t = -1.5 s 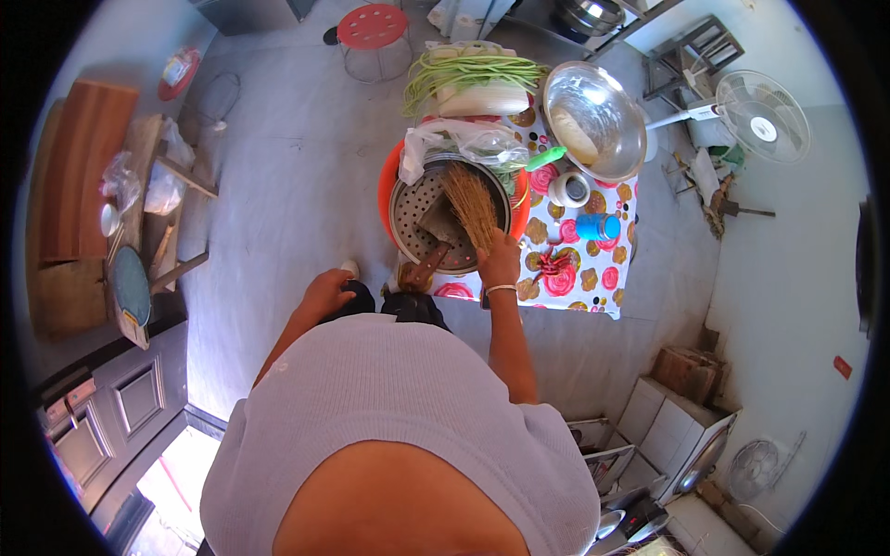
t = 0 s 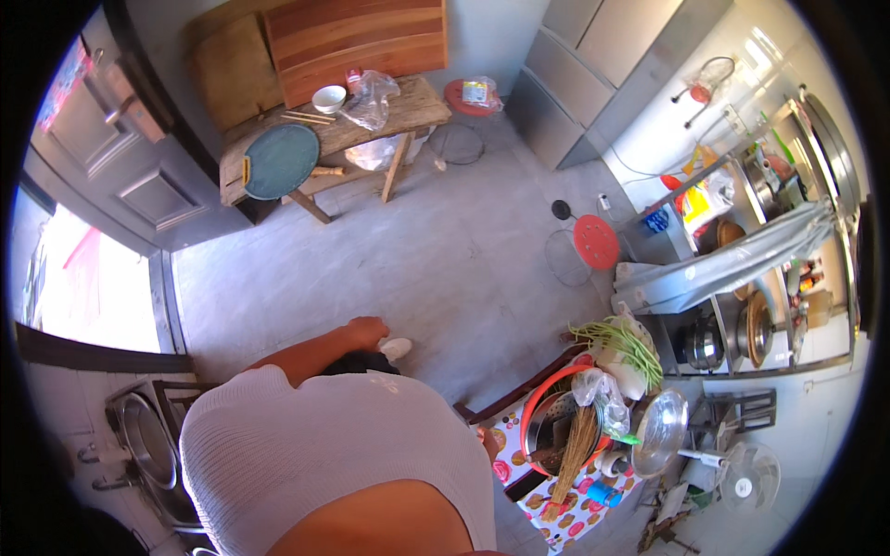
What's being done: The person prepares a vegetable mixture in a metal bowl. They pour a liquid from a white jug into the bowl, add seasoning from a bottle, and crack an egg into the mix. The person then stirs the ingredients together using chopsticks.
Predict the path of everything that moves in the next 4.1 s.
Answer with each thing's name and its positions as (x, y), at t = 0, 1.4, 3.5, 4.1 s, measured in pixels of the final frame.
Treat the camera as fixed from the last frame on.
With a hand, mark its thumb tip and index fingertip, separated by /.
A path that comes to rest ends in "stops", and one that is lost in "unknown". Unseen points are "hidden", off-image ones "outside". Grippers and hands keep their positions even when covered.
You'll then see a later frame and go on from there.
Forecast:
left hand: (377, 352)/(383, 340) (385, 490)/(388, 502) outside outside
right hand: (466, 434)/(477, 430) (292, 495)/(291, 499) (206, 536)/(204, 533) outside

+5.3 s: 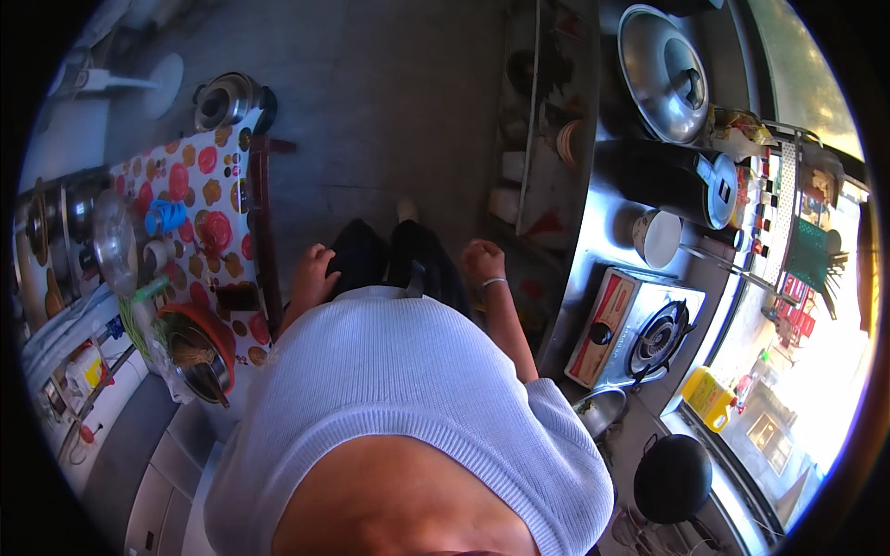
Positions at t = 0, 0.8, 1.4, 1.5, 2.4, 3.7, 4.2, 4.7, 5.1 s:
white plastic jug: (503, 206) (503, 206) (505, 210) (504, 207) (434, 169) (488, 347) (525, 427) (530, 430) (537, 423)
small white screw cap: hidden hidden hidden hidden (471, 179) (521, 386) (553, 449) (557, 459) (576, 480)
left hand: (335, 275)/(330, 253) (300, 224)/(301, 216) (302, 220)/(304, 213) (301, 220)/(302, 213) (408, 179)/(410, 172) (487, 372)/(514, 369) (529, 451)/(554, 453) (534, 451)/(553, 452) (533, 444)/(560, 449)
right hand: (471, 244)/(469, 244) (509, 215)/(514, 227) (514, 225)/(513, 231) (513, 221)/(511, 227) (424, 186)/(426, 194) (497, 394)/(510, 384) (538, 452)/(566, 447) (544, 461)/(559, 461) (563, 482)/(589, 476)

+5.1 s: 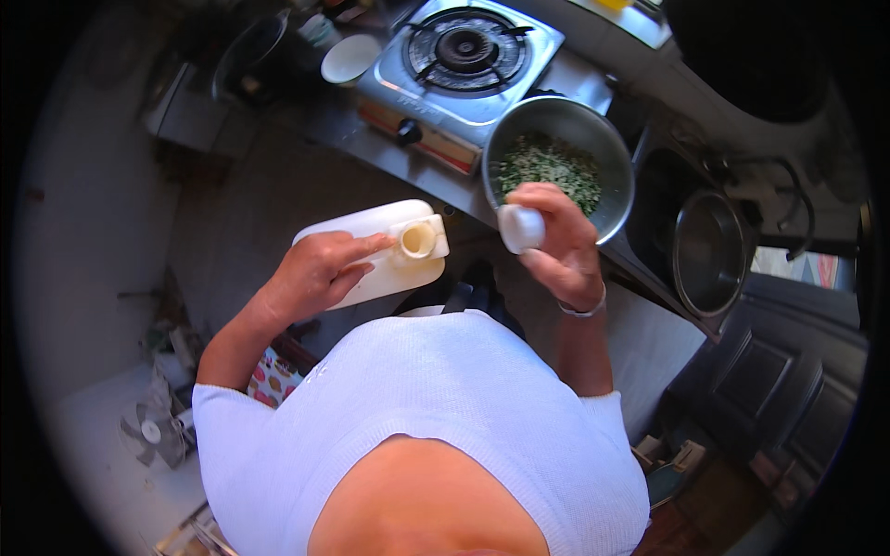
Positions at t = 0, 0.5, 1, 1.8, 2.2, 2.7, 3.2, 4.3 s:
white plastic jug: (370, 252) (356, 257) (372, 272) (415, 261) (429, 251) (426, 258) (430, 256) (421, 253)
small white screw cap: (520, 228) (464, 281) hidden hidden hidden hidden hidden hidden
left hand: (364, 270)/(396, 239) (354, 275)/(381, 249) (351, 305)/(386, 276) (425, 286)/(485, 259) (471, 232)/(503, 220) (493, 223)/(509, 211) (477, 233)/(501, 221) (455, 257)/(460, 231)
right hand: (518, 255)/(513, 202) (448, 287)/(447, 261) (438, 297)/(445, 263) (431, 299)/(438, 265) (409, 295)/(416, 255) (406, 301)/(408, 259) (399, 301)/(402, 248) (408, 306)/(406, 268)

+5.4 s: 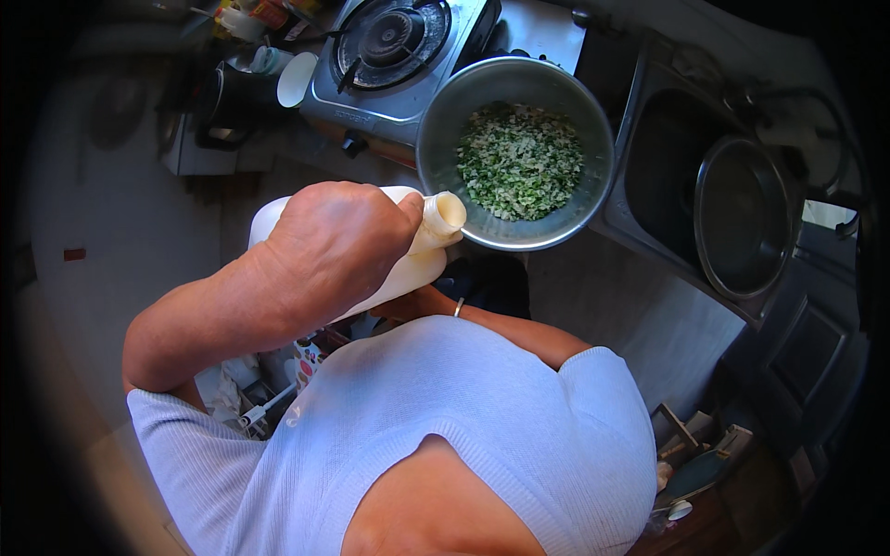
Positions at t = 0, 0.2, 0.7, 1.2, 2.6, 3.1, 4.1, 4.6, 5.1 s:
white plastic jug: (375, 257) (376, 256) (380, 257) (383, 247) (386, 235) (386, 233) (360, 219) (356, 227) (345, 217)
left hand: (377, 235)/(400, 200) (384, 225)/(406, 193) (409, 202)/(415, 183) (399, 198)/(420, 168) (421, 175)/(435, 156) (411, 177)/(432, 155) (348, 225)/(361, 189) (338, 238)/(368, 191) (328, 244)/(360, 196)
right hand: (369, 315)/(362, 277) (367, 314)/(359, 273) (364, 310)/(356, 271) (370, 300)/(363, 251) (370, 288)/(363, 250) (372, 284)/(367, 244) (379, 267)/(375, 233) (403, 279)/(404, 246) (488, 283)/(452, 231)

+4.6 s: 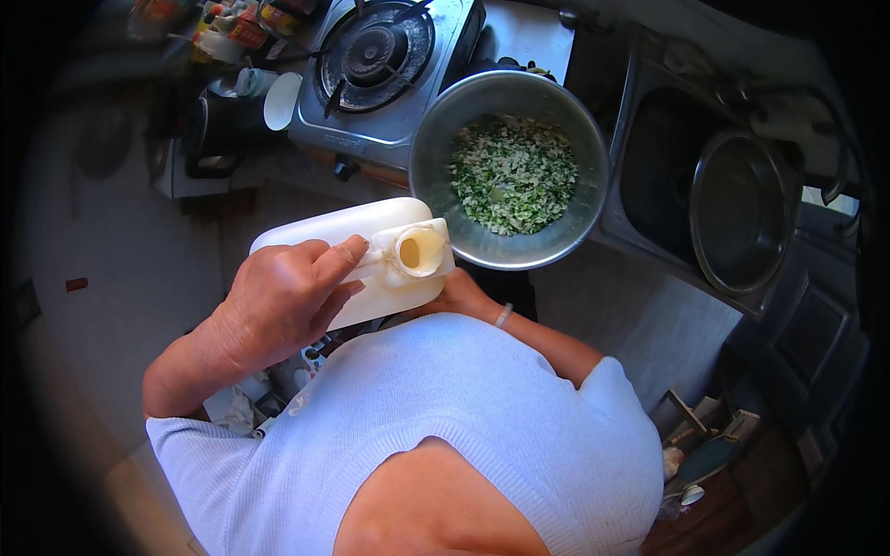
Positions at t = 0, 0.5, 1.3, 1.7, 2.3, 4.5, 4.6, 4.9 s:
white plastic jug: (356, 261) (345, 263) (348, 260) (333, 272) (312, 324) (722, 498) stops
small white screw cap: hidden (500, 294) (524, 281) (523, 301) (490, 365) (694, 469) stops
left hand: (340, 282)/(365, 238) (332, 288)/(358, 244) (345, 281)/(353, 246) (347, 290)/(343, 264) (272, 311)/(284, 296) (715, 506)/(725, 502) stops
right hand: (407, 302)/(404, 269) (488, 310)/(451, 260) (506, 288)/(484, 252) (509, 294)/(498, 262) (493, 329)/(488, 321) (692, 467)/(694, 469) stops

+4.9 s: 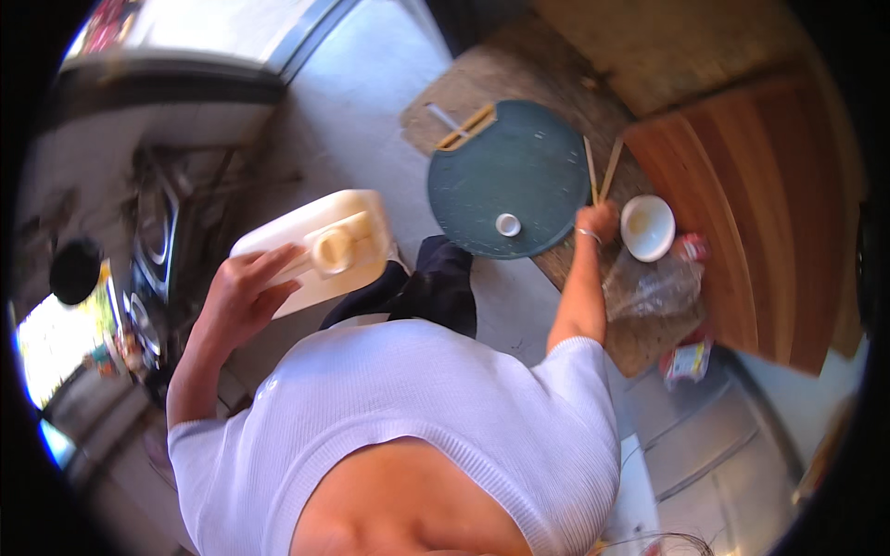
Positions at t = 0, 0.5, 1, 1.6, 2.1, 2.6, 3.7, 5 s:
white plastic jug: (314, 253) (254, 272) (193, 342) (185, 370) (168, 371) (169, 378) (172, 368) (165, 360)
pair of wooden chopsticks: (601, 181) (599, 191) (227, 280) (182, 316) (156, 317) (146, 331) (139, 359) (122, 300)
left hand: (290, 290)/(300, 251) (252, 298)/(250, 269) (200, 351)/(190, 334) (189, 373)/(179, 364) (171, 375)/(164, 367) (171, 380)/(166, 374) (170, 365)/(168, 357) (166, 360)/(161, 353)
right hand: (594, 208)/(603, 209) (579, 201)/(588, 200) (247, 301)/(252, 302) (186, 317)/(188, 316) (153, 311)/(154, 310) (141, 328)/(141, 326) (122, 343)/(123, 344) (114, 294)/(112, 294)

